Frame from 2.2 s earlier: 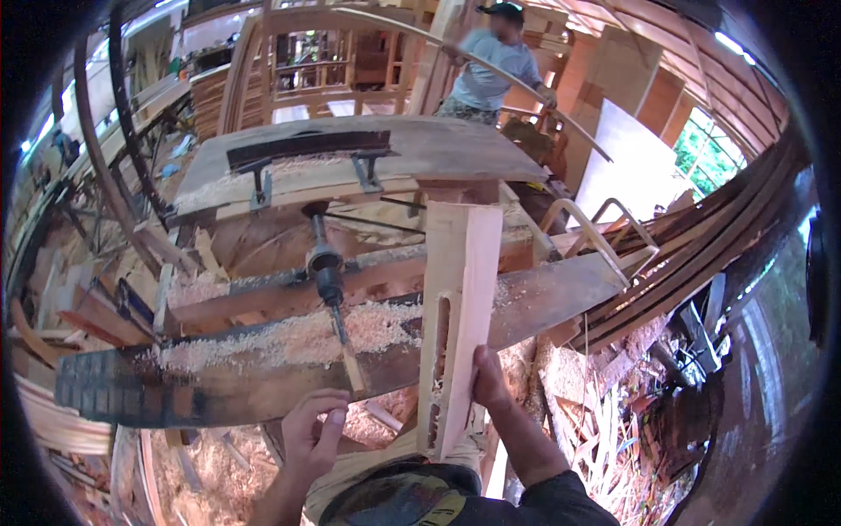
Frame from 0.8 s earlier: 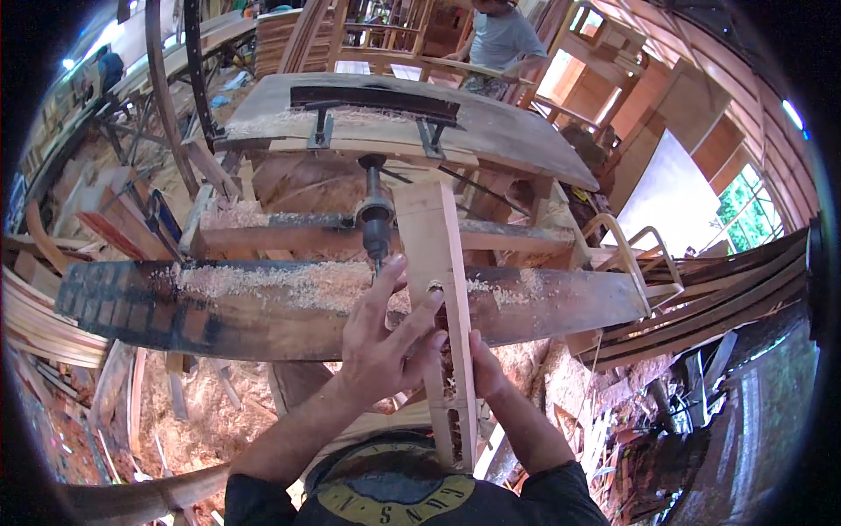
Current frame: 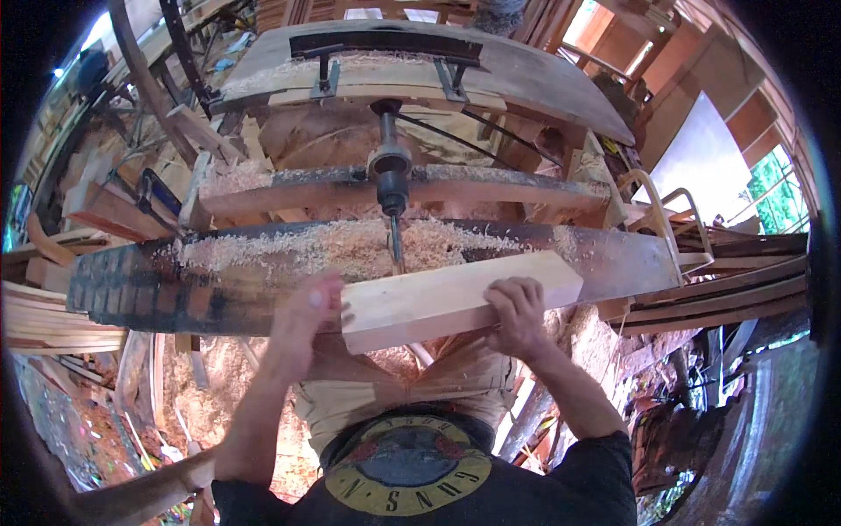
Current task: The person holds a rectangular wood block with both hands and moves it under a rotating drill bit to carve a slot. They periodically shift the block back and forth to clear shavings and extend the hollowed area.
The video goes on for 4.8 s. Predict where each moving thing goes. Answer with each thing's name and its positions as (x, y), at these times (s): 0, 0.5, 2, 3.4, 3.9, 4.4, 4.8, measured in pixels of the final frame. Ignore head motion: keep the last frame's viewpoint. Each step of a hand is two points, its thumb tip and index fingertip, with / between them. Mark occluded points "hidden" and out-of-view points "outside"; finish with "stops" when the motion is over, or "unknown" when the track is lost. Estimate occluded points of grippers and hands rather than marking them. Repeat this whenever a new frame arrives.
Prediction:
left hand: (316, 291)/(331, 276) (389, 351)/(366, 302) (367, 303)/(351, 271) (361, 301)/(354, 270) (357, 301)/(346, 275) (355, 307)/(346, 280) (351, 306)/(342, 283)
right hand: (492, 323)/(493, 292) (483, 341)/(486, 312) (563, 296)/(565, 283) (560, 295)/(564, 282) (562, 304)/(562, 291) stops

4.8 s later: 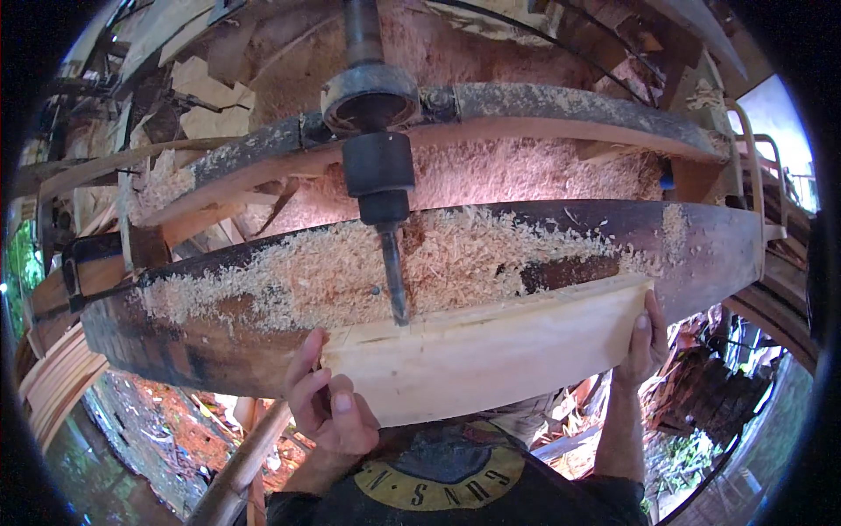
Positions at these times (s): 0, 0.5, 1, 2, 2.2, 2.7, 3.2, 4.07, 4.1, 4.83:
pale rectangular wood block: (497, 355) (493, 345) (489, 330) (493, 346) (488, 360) (511, 367) (520, 359) stops
left hand: (338, 395)/(318, 365) (332, 378)/(315, 353) (327, 358)/(310, 330) (344, 373)/(322, 341) (349, 395)/(328, 367) (378, 410)/(352, 385) (386, 402)/(362, 385) (395, 394)/(371, 372) (395, 394)/(370, 372) (386, 389)/(359, 371)
right hand: (642, 319)/(645, 295) (642, 307)/(644, 284) (644, 293)/(647, 269) (620, 297)/(642, 260) (617, 310)/(640, 271) (644, 325)/(659, 286) (656, 317)/(671, 281) (655, 311)/(667, 274) stops

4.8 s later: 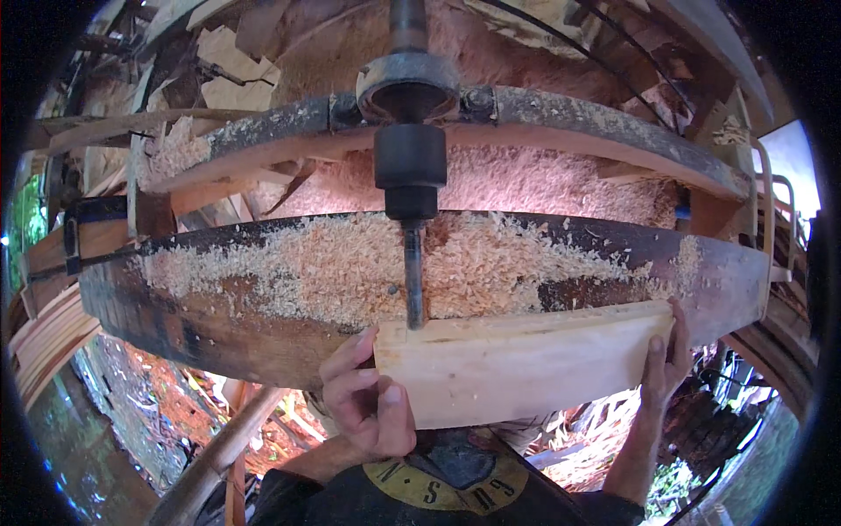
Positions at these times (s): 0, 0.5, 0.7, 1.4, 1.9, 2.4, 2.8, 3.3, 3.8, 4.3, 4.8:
pale rectangular wood block: (530, 367) (530, 361) (529, 358) (533, 339) (533, 338) (528, 363) (517, 374) (500, 376) (500, 379) (574, 391) (578, 304)
left hand: (389, 389)/(364, 369) (387, 383)/(364, 361) (381, 375)/(356, 354) (375, 347)/(347, 319) (385, 343)/(359, 306) (386, 375)/(357, 344) (373, 390)/(346, 366) (354, 394)/(340, 370) (357, 388)/(350, 372) (351, 414)/(340, 401) (351, 422)/(343, 415)
right hand: (659, 335)/(677, 302) (656, 330)/(674, 299) (656, 328)/(675, 298) (658, 309)/(677, 278) (659, 306)/(676, 276) (652, 332)/(675, 300) (646, 341)/(665, 307) (647, 344)/(661, 311) (618, 365)/(654, 315) (589, 419)/(611, 356) (597, 348)/(613, 260)

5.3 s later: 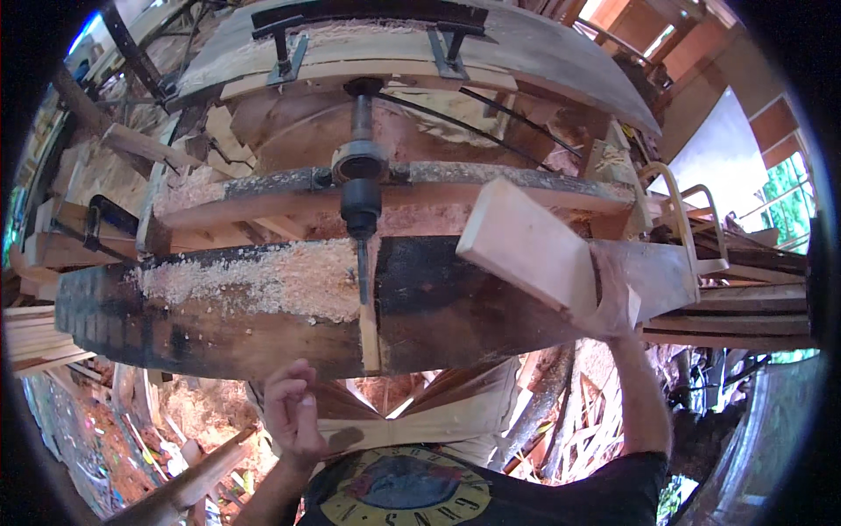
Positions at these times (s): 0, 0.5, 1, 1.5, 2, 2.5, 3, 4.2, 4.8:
pale rectangular wood block: (545, 256) (391, 417) (239, 355) (232, 280) (210, 353) (446, 387) (459, 376) (456, 366) (446, 366)
left hand: (306, 398)/(301, 384) (236, 441)/(220, 393) (131, 358)/(132, 334) (147, 319)/(148, 301) (104, 397)/(98, 370) (333, 430)/(329, 406) (365, 440)/(364, 415) (376, 431)/(374, 406) (363, 409)/(351, 383)
right hand: (568, 302)/(593, 247) (416, 458)/(417, 376) (230, 395)/(222, 321) (231, 315)/(215, 247) (205, 401)/(172, 323) (474, 414)/(470, 339) (492, 404)/(488, 335) (489, 384)/(487, 320) (504, 383)/(531, 312)

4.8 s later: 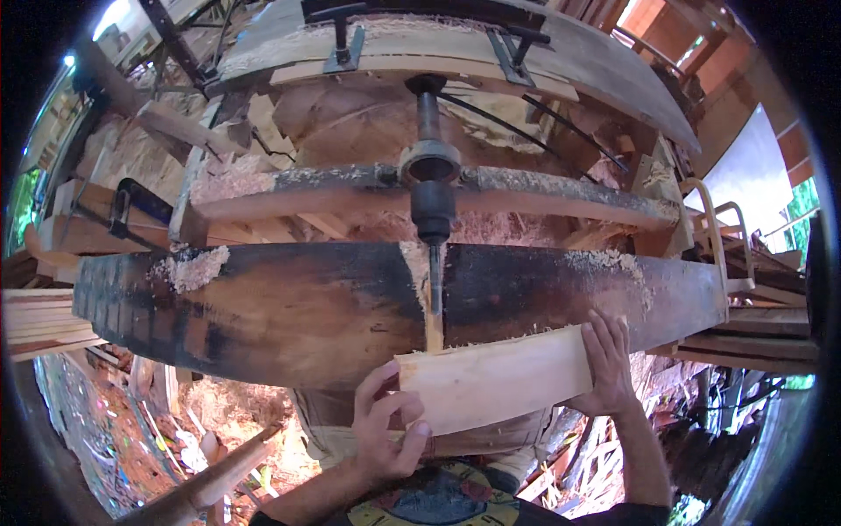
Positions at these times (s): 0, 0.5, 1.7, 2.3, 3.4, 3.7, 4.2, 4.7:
pale rectangular wood block: (506, 379) (505, 367) (495, 347) (499, 343) (499, 343) (497, 340) (496, 329) (495, 321)
left hand: (421, 423)/(411, 396) (412, 404)/(398, 369) (400, 399)/(388, 356) (400, 389)/(390, 347) (379, 385)/(381, 345) (376, 377)/(380, 343) (378, 361)/(381, 328) (378, 345)/(383, 312)
right hand: (555, 395)/(587, 327) (555, 391)/(585, 324) (579, 371)/(603, 305) (580, 366)/(603, 301) (570, 367)/(591, 304) (569, 367)/(590, 300) (567, 355)/(589, 286) (567, 347)/(589, 279)

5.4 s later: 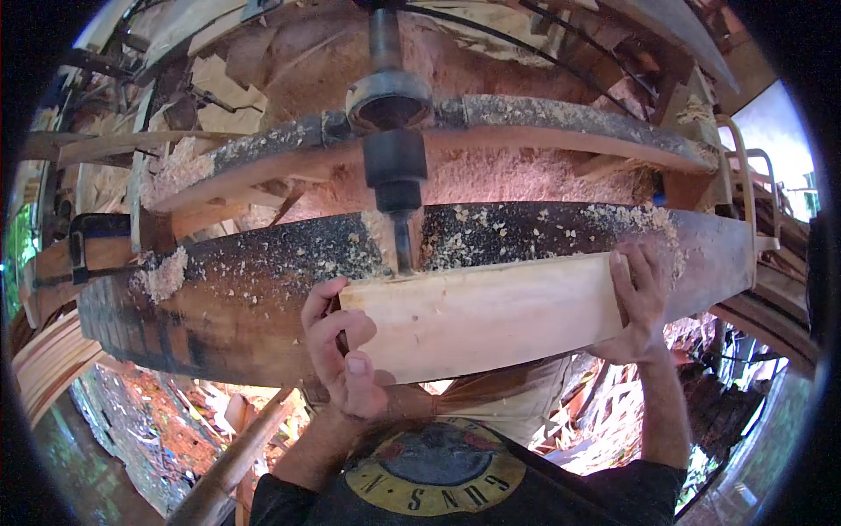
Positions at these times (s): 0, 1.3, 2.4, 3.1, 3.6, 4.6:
pale rectangular wood block: (489, 318) (503, 346) (503, 341) (501, 342) (498, 333) (497, 321)
left hand: (353, 359)/(354, 314) (371, 413)/(380, 377) (357, 411)/(370, 366) (356, 396)/(367, 358) (347, 390)/(355, 346) (365, 377)/(369, 344)
right hand: (578, 332)/(614, 255) (596, 358)/(630, 286) (594, 353)/(630, 282) (591, 352)/(628, 280) (583, 348)/(621, 272) (591, 325)/(621, 248)

